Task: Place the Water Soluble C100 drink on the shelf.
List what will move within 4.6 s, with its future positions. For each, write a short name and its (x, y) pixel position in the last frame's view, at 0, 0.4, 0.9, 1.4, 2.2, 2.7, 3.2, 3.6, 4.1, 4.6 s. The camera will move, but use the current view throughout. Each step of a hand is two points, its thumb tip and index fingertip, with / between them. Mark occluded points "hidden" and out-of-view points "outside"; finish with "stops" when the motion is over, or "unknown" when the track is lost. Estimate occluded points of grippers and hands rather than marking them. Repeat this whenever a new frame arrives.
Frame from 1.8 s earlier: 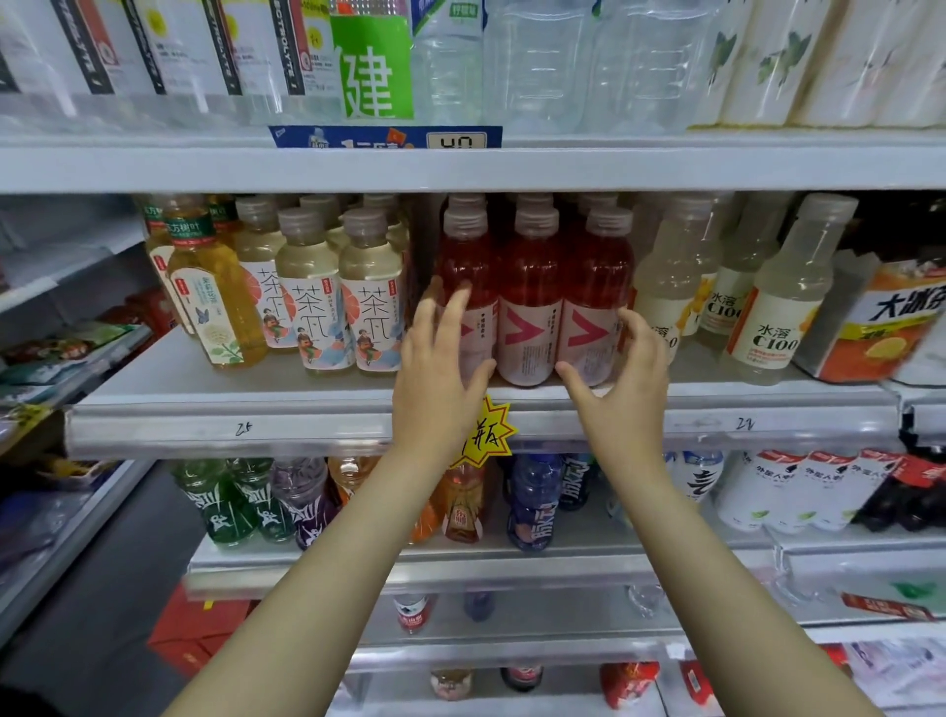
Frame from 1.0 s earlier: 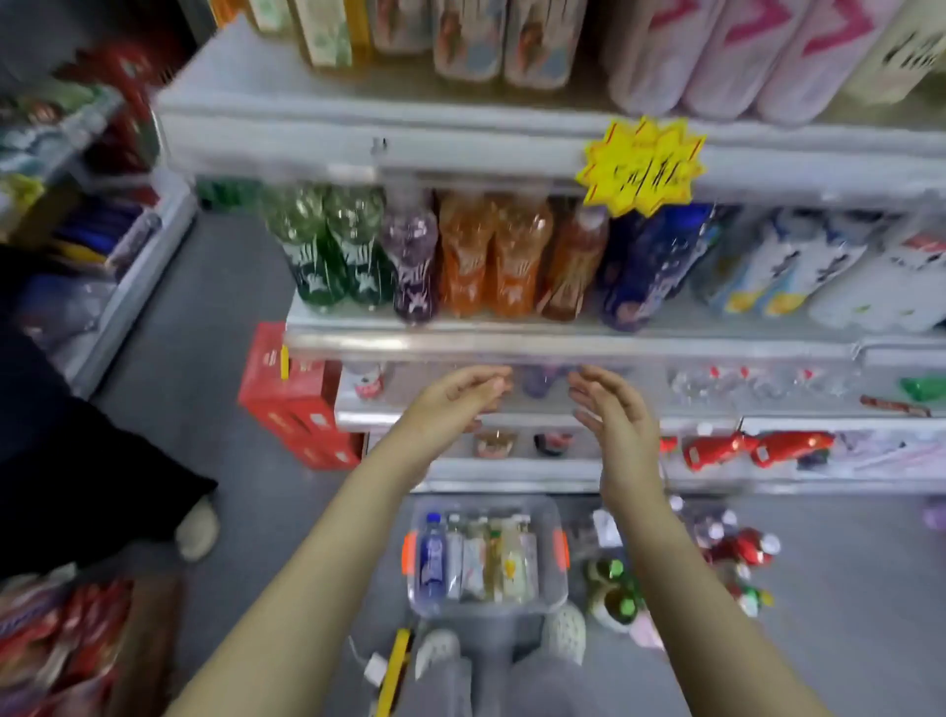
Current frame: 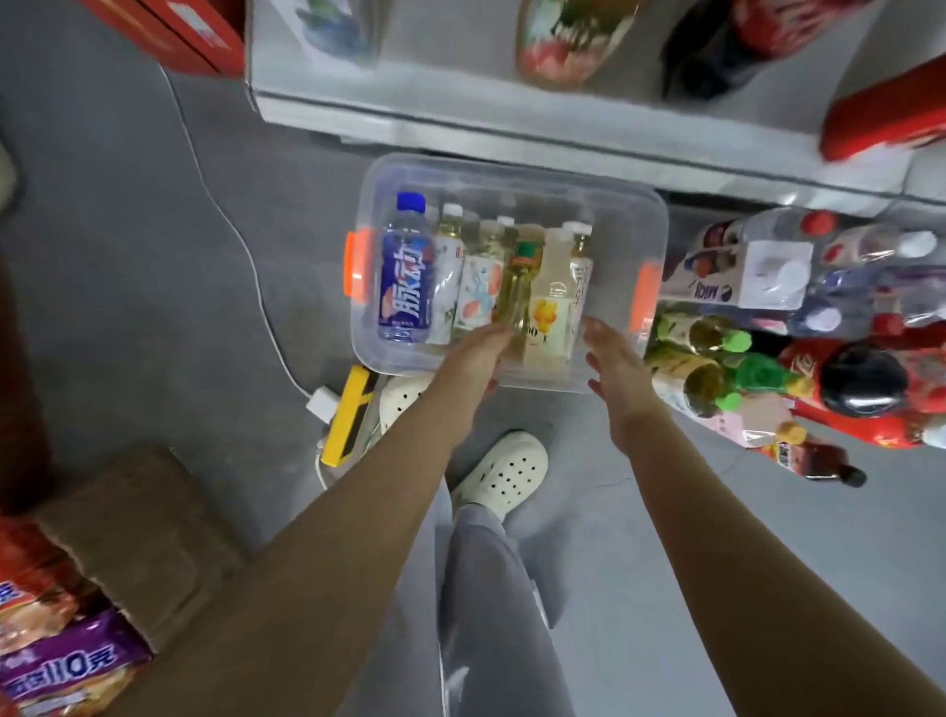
pale yellow Water Soluble C100 bottle: (551, 300) (551, 300) (549, 302) (780, 328) hidden hidden hidden hidden hidden hidden
left hand: (510, 326)/(513, 334) (535, 302)/(545, 312) (533, 314)/(539, 317) (793, 438)/(706, 310) unknown
right hand: (589, 325)/(586, 318) (572, 312)/(569, 310) (559, 320)/(566, 319) (843, 441)/(788, 350) unknown

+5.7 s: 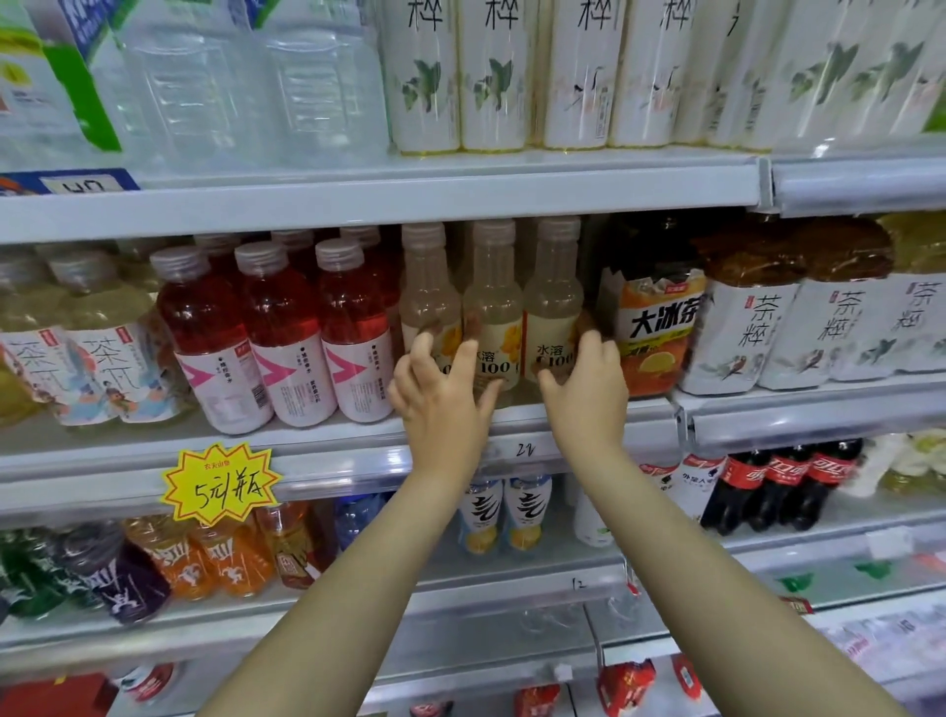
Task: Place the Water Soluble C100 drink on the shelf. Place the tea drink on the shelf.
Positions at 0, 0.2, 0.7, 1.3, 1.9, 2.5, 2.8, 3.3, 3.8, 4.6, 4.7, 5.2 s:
blue Maidong bottle: outside outside outside outside outside outside outside outside outside outside outside (412, 679)
left hand: (494, 385)/(464, 350) (494, 386)/(463, 350) (468, 428)/(458, 377) outside/(287, 711) outside outside outside outside outside outside outside outside
right hand: (545, 367)/(572, 346) (546, 374)/(574, 349) (556, 412)/(550, 373) (432, 693)/(426, 656) outside outside outside outside outside outside outside outside

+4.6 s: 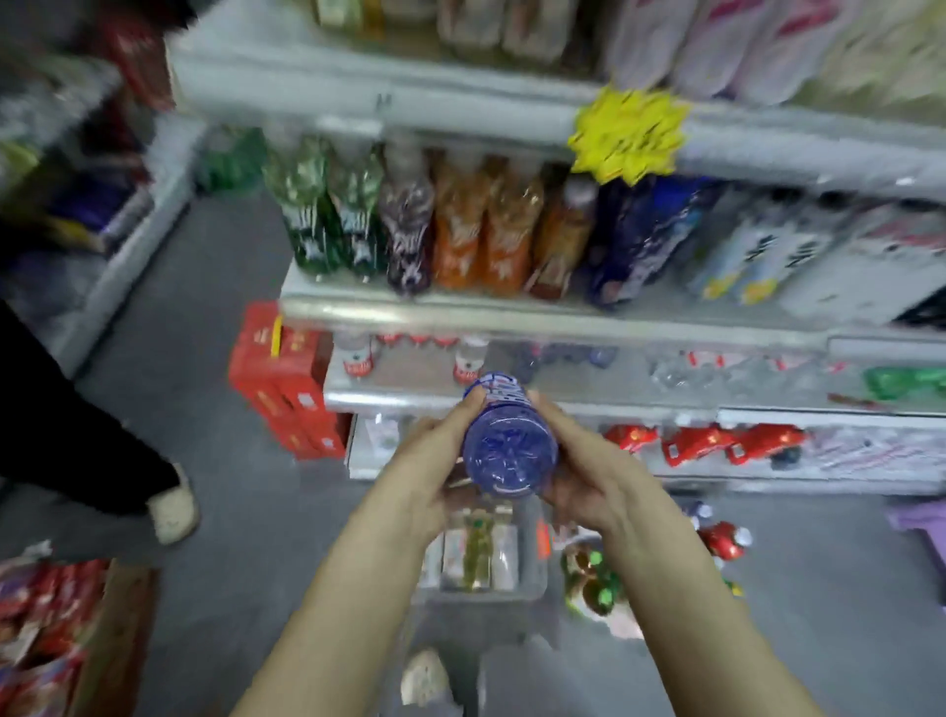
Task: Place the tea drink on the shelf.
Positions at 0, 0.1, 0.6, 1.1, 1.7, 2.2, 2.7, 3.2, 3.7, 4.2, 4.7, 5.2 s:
blue Maidong bottle: (507, 436) (535, 424) (842, 387) (839, 391) (690, 318) (679, 282) (688, 248) (675, 244) (675, 248) (675, 248) (670, 270) (670, 270)
left hand: (490, 392)/(501, 420) (522, 375)/(532, 409) (930, 320)/(885, 358) (890, 401)/(855, 406) (697, 329)/(700, 317) (678, 308)/(684, 283) (639, 285)/(627, 262) (627, 285)/(604, 255) (625, 288)/(601, 257) (629, 290)/(603, 256) (572, 439)/(568, 417) (507, 553)/(501, 542)
right hand: (523, 398)/(492, 413) (560, 386)/(523, 402) outside/(894, 379) outside/(897, 406) (716, 327)/(710, 323) (696, 309)/(698, 289) (700, 277)/(702, 270) (679, 282)/(687, 277) (676, 288)/(686, 280) (673, 291)/(679, 281) (641, 423)/(631, 416) (588, 539)/(570, 531)

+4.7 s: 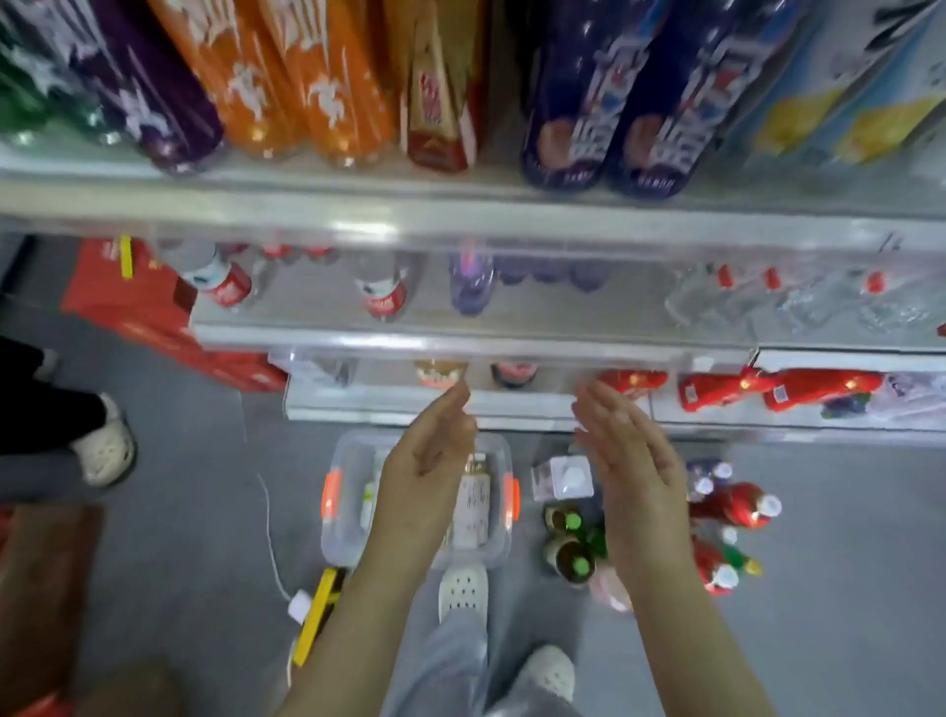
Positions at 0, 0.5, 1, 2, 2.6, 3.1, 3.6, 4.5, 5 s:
tea bottle with pinkish-white label: (473, 504) (473, 504) (473, 504) (468, 499) (457, 499) (361, 513) hidden hidden hidden
left hand: (473, 427)/(473, 386) (379, 586)/(384, 561) (337, 570)/(345, 563) (395, 509)/(378, 505) (402, 499)/(401, 489) (319, 601)/(328, 503) unknown
right hand: (594, 409)/(587, 387) (493, 589)/(486, 553) (452, 539)/(445, 534) (454, 507)/(463, 505) (445, 504)/(450, 507) (380, 555)/(388, 532) unknown

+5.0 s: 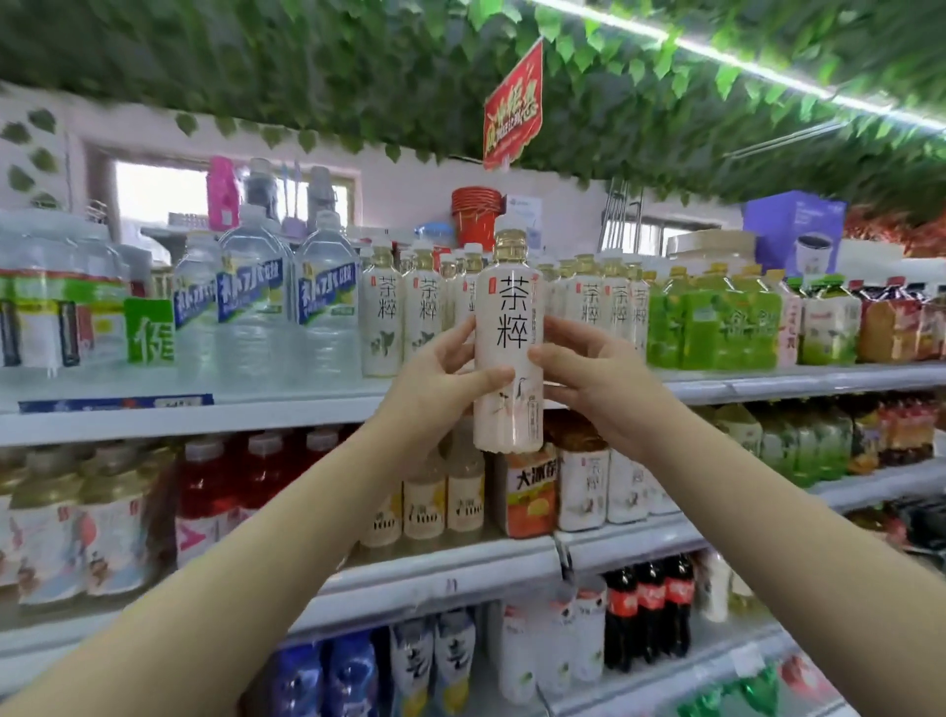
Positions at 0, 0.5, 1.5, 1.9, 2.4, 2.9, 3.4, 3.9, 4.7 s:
tea bottle with pinkish-white label: (508, 340) (493, 299) (481, 314) (480, 313) (480, 311) (479, 318) (479, 318) (479, 318) hidden
left hand: (514, 373)/(487, 305) (495, 338)/(482, 275) (494, 344)/(478, 318) (489, 350)/(478, 321) (489, 347)/(467, 320) (481, 341)/(453, 308) (547, 438)/(527, 406) outside unknown
right hand: (532, 352)/(528, 322) (507, 321)/(505, 282) (488, 339)/(497, 315) (489, 348)/(491, 323) (490, 350)/(487, 326) (517, 352)/(519, 333) (623, 419)/(605, 398) outside outside

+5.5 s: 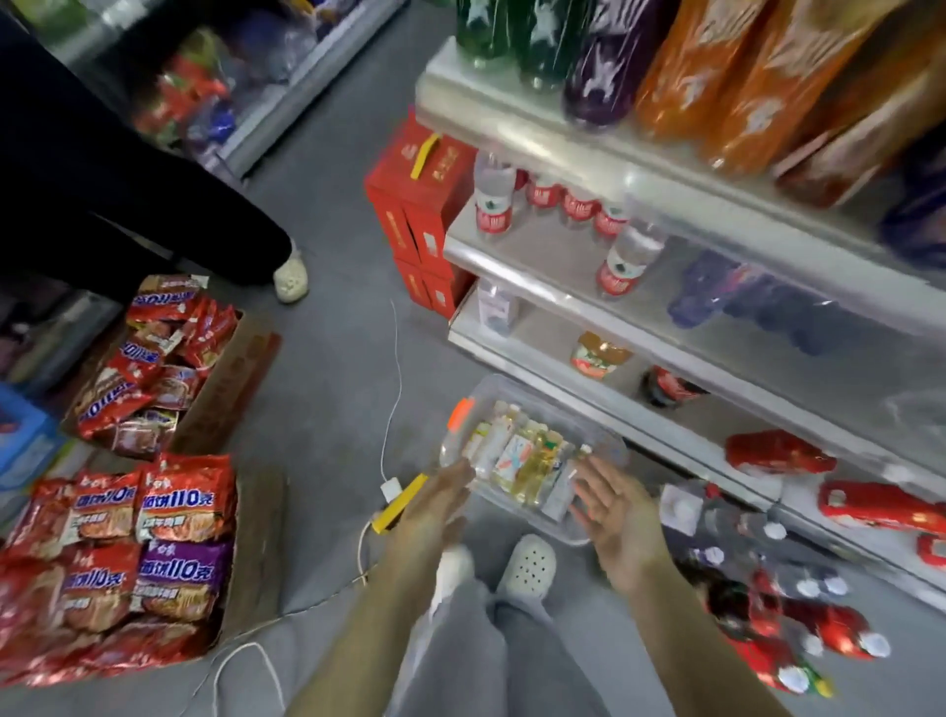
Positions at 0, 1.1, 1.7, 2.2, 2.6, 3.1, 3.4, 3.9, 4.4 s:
tea bottle with white green-leaf label: (495, 441) (497, 438) (512, 435) (565, 381) (668, 294) hidden hidden hidden hidden
left hand: (469, 479)/(478, 467) (495, 451)/(480, 444) (511, 447)/(512, 450) (554, 426)/(564, 394) (594, 365)/(664, 325) unknown
right hand: (607, 470)/(583, 454) (542, 443)/(528, 443) (521, 440)/(521, 441) (589, 394)/(583, 375) (735, 326)/(684, 270) unknown

